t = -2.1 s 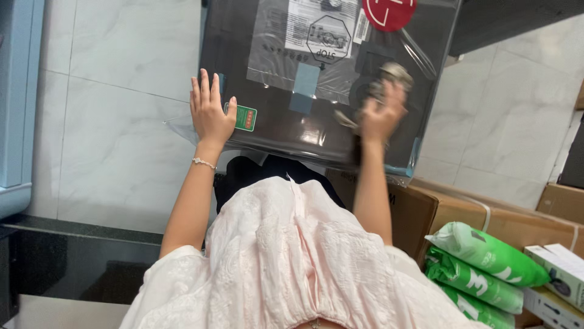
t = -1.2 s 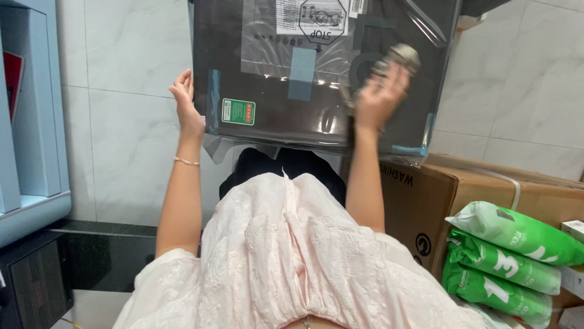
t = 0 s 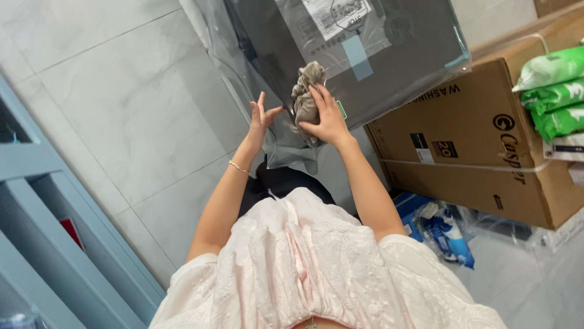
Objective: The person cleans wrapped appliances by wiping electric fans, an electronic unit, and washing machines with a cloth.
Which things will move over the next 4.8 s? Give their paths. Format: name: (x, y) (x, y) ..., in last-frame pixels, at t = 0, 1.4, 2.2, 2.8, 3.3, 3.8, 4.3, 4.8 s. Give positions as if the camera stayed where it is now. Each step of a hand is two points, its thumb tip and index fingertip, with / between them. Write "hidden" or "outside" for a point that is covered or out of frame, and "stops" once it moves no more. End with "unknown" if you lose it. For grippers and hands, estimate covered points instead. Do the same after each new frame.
gray-beige cleaning cloth: (308, 94) outside outside outside outside outside outside outside
left hand: (250, 104)/(261, 94) outside outside outside outside outside outside outside
right hand: (303, 128)/(312, 88) outside outside outside (290, 1)/outside outside outside outside

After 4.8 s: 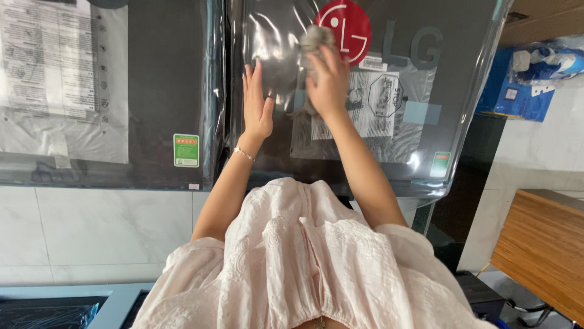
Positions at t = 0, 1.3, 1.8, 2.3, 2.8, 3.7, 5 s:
gray-beige cleaning cloth: (317, 53) (419, 125) (387, 106) (409, 59) (463, 52) (440, 30) outside
left hand: (269, 98)/(256, 65) (308, 98)/(293, 71) (370, 114)/(354, 81) (378, 78)/(361, 53) (377, 69)/(358, 45) (369, 71)/(346, 46) (252, 88)/(247, 62)
right hand: (313, 76)/(311, 55) (409, 127)/(423, 118) (381, 129)/(384, 112) (398, 84)/(404, 68) (448, 67)/(459, 49) (427, 40)/(443, 19) outside

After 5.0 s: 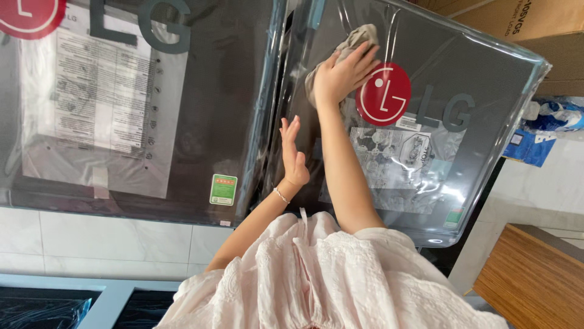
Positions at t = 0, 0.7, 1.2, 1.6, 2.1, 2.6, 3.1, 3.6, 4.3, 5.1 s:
gray-beige cleaning cloth: (341, 57) (328, 154) (414, 178) (330, 190) (378, 218) (332, 229) (169, 246) (7, 201) outside outside
left hand: (301, 152)/(296, 121) (302, 153)/(295, 119) (338, 175)/(337, 161) (321, 209)/(309, 195) (313, 208)/(307, 203) (234, 274)/(229, 265) (122, 292)/(108, 284) outside outside outside
right hand: (336, 54)/(363, 40) (330, 173)/(322, 157) (399, 186)/(410, 176) (323, 208)/(326, 195) (369, 225)/(375, 218) (332, 232)/(341, 220) (174, 250)/(167, 241) (24, 207)/outside outside outside

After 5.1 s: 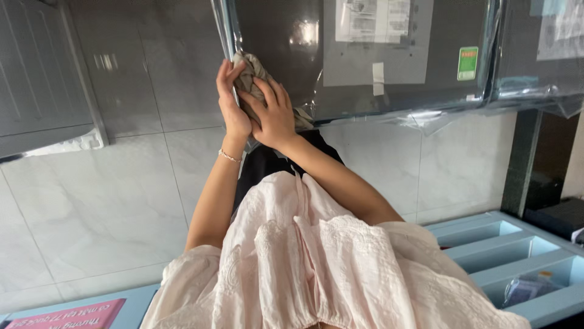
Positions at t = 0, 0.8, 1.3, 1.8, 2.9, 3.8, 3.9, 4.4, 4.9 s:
gray-beige cleaning cloth: (255, 82) (404, 42) (394, 83) (473, 27) outside outside (235, 3) outside outside
left hand: (226, 91)/(231, 60) (261, 83)/(245, 64) (388, 67)/(372, 44) (385, 63)/(371, 44) (270, 46)/(245, 17) (261, 49)/(231, 17) (266, 45)/(237, 13) (283, 40)/(265, 16) (389, 14)/outside
right hand: (247, 117)/(241, 92) (385, 66)/(395, 47) (388, 100)/(387, 82) (458, 46)/(474, 27) (283, 23)/outside (247, 16)/outside (251, 47)/(238, 18) (430, 10)/outside (337, 16)/outside

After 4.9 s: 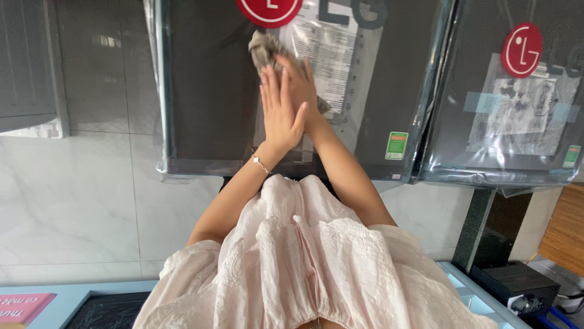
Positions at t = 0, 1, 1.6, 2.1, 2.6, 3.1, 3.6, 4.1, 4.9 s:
gray-beige cleaning cloth: (272, 57) (327, 60) (399, 63) (238, 112) (164, 27) (160, 144) (62, 147) outside outside
left hand: (306, 101)/(281, 70) (317, 106)/(297, 77) (314, 105)/(294, 75) (194, 105)/(171, 83) (169, 128)/(159, 111) (127, 162)/(117, 150) (17, 212)/outside outside outside
right hand: (270, 85)/(270, 61) (316, 85)/(325, 65) (387, 68)/(403, 56) (241, 142)/(237, 125) (170, 50)/(162, 31) (176, 153)/(165, 148) (67, 147)/(52, 138) outside outside

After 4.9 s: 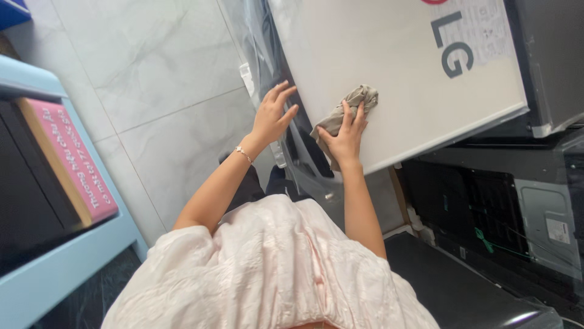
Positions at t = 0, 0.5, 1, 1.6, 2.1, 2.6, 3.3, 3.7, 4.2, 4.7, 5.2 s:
gray-beige cleaning cloth: (347, 111) outside (327, 14) outside (362, 7) (361, 137) (354, 144) (375, 118) (458, 84) (405, 132) (469, 67)
left hand: (296, 110)/(294, 92) outside outside outside outside (303, 6)/(310, 1) (354, 141)/(363, 122) (362, 137)/(363, 110) (358, 131)/(365, 114) (371, 138)/(355, 125) (419, 127)/(395, 118)
right hand: (318, 130)/(346, 102) outside (309, 22)/(327, 6) outside (347, 5)/outside (346, 139)/(357, 133) (348, 151)/(350, 145) (376, 128)/(372, 120) (453, 88)/(461, 77) (414, 146)/(409, 141) (454, 88)/(460, 69)

